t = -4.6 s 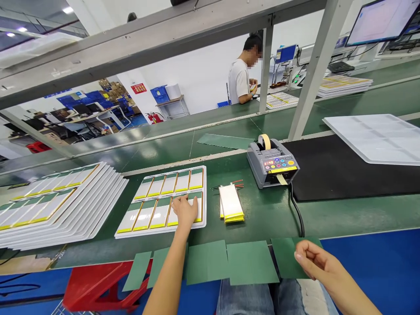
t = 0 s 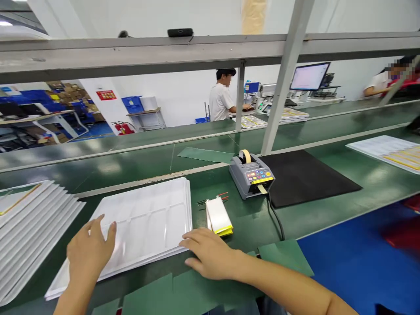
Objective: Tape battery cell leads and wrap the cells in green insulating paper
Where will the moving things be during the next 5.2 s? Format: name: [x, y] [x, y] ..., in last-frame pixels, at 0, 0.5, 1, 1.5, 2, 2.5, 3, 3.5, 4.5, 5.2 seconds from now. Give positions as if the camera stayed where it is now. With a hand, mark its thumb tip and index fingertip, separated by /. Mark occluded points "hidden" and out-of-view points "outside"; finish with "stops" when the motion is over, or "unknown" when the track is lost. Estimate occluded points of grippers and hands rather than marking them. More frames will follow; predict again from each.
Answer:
stack of empty white trays: [135, 229] [152, 221] stops
silver battery cell with yellow edge: [219, 214] [219, 210] [205, 215] [220, 269] outside outside outside outside outside [255, 292]
beige tape strip: [262, 189] [263, 188] [286, 179] [286, 185] [253, 225] [250, 227] [248, 225] [274, 235] [289, 282] [277, 264]
beige tape strip: hidden hidden [265, 185] [270, 200] [281, 264] [278, 263] [276, 264] [257, 256] [265, 266] [259, 264]
left hand: [119, 224]/[110, 217] [232, 211]/[213, 197] [216, 215]/[201, 202] [229, 244]/[223, 242] [286, 312]/[279, 284] [282, 312]/[278, 286] [282, 312]/[275, 279] [269, 295]/[256, 269] [275, 309]/[266, 282] [265, 288]/[254, 267]
right hand: [189, 256]/[184, 242] [266, 186]/[266, 196] [275, 188]/[279, 184] [273, 200]/[281, 189] [279, 269]/[256, 232] [277, 271]/[254, 234] [276, 277]/[251, 229] [285, 256]/[283, 243] [286, 296]/[293, 278] [276, 265]/[277, 265]

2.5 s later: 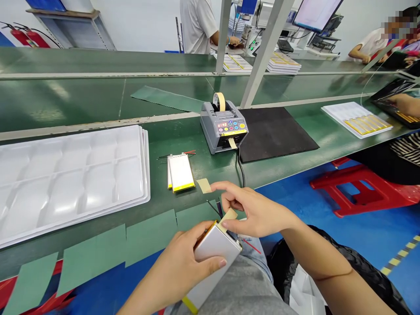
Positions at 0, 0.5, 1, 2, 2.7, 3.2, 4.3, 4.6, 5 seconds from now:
silver battery cell with yellow edge: [211, 265] [212, 263] [202, 256] [201, 266] [202, 241] [203, 241] [205, 237] [205, 238] [206, 240]
beige tape strip: [204, 186] [203, 183] [228, 194] [235, 232] [225, 222] [225, 225] [227, 219] hidden hidden
beige tape strip: [228, 219] [226, 218] [210, 210] [216, 219] [209, 219] [209, 230] [210, 215] hidden hidden
left hand: [222, 258]/[225, 234] [222, 258]/[223, 229] [214, 244]/[208, 220] [217, 254]/[214, 231] [210, 240]/[202, 223] [210, 243]/[199, 229] [213, 236]/[204, 221] [212, 237]/[209, 225] [214, 242]/[211, 221]
right hand: [225, 224]/[208, 192] [224, 229]/[206, 187] [236, 214]/[236, 201] [230, 242]/[240, 227] [225, 221]/[226, 221] [229, 225]/[230, 224] [224, 223]/[223, 217] [215, 226]/[215, 224] [216, 230]/[219, 229]

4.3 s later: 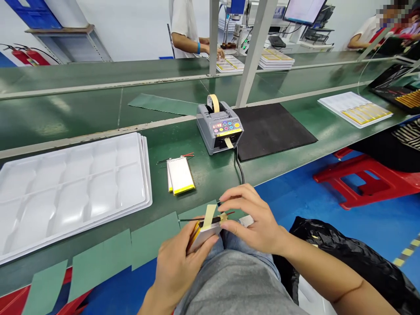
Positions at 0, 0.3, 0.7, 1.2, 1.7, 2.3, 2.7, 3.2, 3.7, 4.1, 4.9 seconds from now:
silver battery cell with yellow edge: [205, 236] [206, 238] [206, 240] [208, 239] [244, 246] [267, 231] [263, 226] [262, 225] [264, 226] [276, 245] [244, 245]
green insulating paper piece: hidden hidden hidden [242, 200] [242, 200] [242, 200] [242, 200] [242, 200] [245, 199] [273, 210] [261, 237]
beige tape strip: [223, 217] hidden hidden hidden [258, 222] hidden hidden hidden hidden hidden hidden
beige tape strip: [209, 215] hidden hidden hidden [238, 217] hidden hidden hidden hidden hidden hidden
left hand: [212, 235]/[204, 221] [212, 236]/[209, 225] [214, 241]/[210, 220] [211, 241]/[212, 227] [250, 235]/[241, 221] [266, 218]/[262, 214] [259, 213]/[257, 209] [261, 214]/[257, 207] [260, 211]/[260, 214] [269, 220]/[272, 221] [247, 259]/[236, 214]
right hand: [221, 221]/[219, 215] [212, 225]/[212, 223] [214, 228]/[216, 228] [215, 232]/[221, 234] [271, 195]/[254, 191] [272, 212]/[259, 221] [268, 204]/[255, 218] [265, 204]/[257, 216] [261, 206]/[266, 221] [281, 225]/[283, 242] [251, 221]/[257, 223]

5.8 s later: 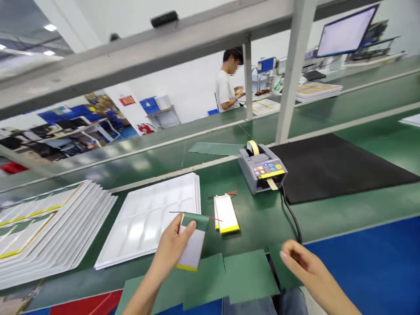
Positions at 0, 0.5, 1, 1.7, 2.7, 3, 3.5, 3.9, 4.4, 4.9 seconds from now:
silver battery cell with yellow edge: [192, 243] [173, 187] [184, 187] [185, 187] [187, 190] [187, 188] stops
silver battery cell with yellow edge: [226, 214] [226, 214] [226, 214] [226, 214] [226, 214] [226, 214] [224, 206] [214, 215] [226, 265] [258, 310]
green insulating paper piece: [195, 221] [181, 178] [188, 177] [188, 177] hidden hidden [188, 176] stops
beige tape strip: [272, 184] [272, 184] [272, 184] [272, 184] [272, 184] [272, 184] [272, 184] [271, 181] [296, 174] [275, 196]
beige tape strip: hidden hidden hidden hidden hidden hidden hidden hidden [273, 181] [272, 238]
left hand: [195, 220]/[195, 222] [181, 176]/[178, 176] [186, 177]/[182, 176] [185, 176]/[182, 176] [195, 184]/[189, 177] [197, 184]/[190, 176] [234, 213]/[217, 196] [222, 220]/[210, 203] [234, 244]/[233, 243] [272, 296]/[267, 270]

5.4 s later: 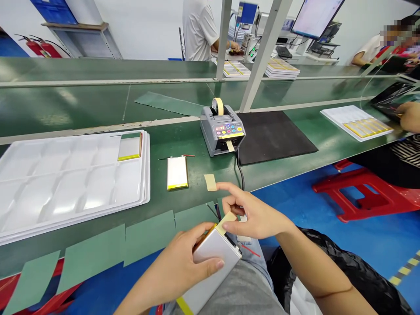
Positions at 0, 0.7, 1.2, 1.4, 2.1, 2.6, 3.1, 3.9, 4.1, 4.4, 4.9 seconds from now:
silver battery cell with yellow edge: [209, 270] [202, 265] [199, 273] [199, 274] [197, 252] [200, 240] [203, 243] [198, 239] [198, 235] [202, 234] [203, 236]
beige tape strip: [210, 182] [225, 172] [235, 240] [235, 239] [224, 218] [223, 222] [223, 226] [218, 223] [219, 220] hidden hidden
beige tape strip: [226, 222] [215, 217] [217, 222] [217, 221] [206, 211] [206, 217] [208, 239] [198, 227] [202, 220] [213, 216] [218, 220]
left hand: [223, 259]/[224, 236] [216, 249]/[216, 227] [212, 261]/[217, 230] [216, 256]/[218, 227] [209, 239]/[202, 220] [208, 237]/[200, 221] [210, 247]/[203, 233] [206, 238]/[197, 225] [206, 235]/[197, 222] [208, 237]/[206, 225] [208, 239]/[208, 224]
right hand: [224, 228]/[211, 191] [228, 219]/[224, 185] [231, 244]/[247, 237] [232, 244]/[247, 237] [222, 229]/[228, 205] [219, 221]/[221, 221] [226, 230]/[227, 226] [216, 224]/[215, 223] [214, 227]/[214, 222] [214, 225]/[212, 223] [212, 228]/[214, 226]

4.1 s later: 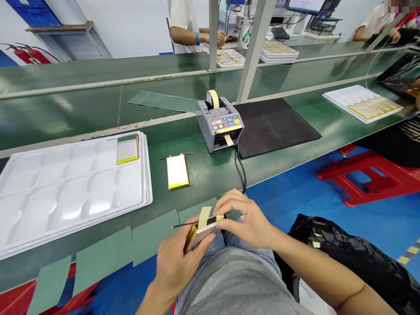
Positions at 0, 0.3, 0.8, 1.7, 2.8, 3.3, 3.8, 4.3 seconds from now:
silver battery cell with yellow edge: [201, 234] [205, 232] [206, 234] [231, 242] [244, 231] [244, 231] [245, 233] [246, 242]
green insulating paper piece: [232, 203] [232, 203] [232, 203] [232, 203] [232, 203] [232, 203] [253, 194] [287, 198]
beige tape strip: [220, 218] hidden hidden [247, 225] hidden hidden hidden hidden
beige tape strip: [204, 218] [213, 214] [220, 217] [228, 221] hidden hidden hidden hidden
left hand: [209, 232]/[199, 221] [211, 234]/[208, 222] [211, 236]/[210, 222] [235, 238]/[228, 220] [241, 218]/[234, 209] [243, 218]/[240, 214] [238, 215]/[243, 222] [247, 226]/[241, 214]
right hand: [215, 225]/[216, 219] [215, 223]/[213, 221] [213, 226]/[215, 224] [241, 211]/[233, 196] [242, 220]/[236, 212] [242, 216]/[237, 214] [243, 212]/[241, 220] [263, 219]/[257, 211]

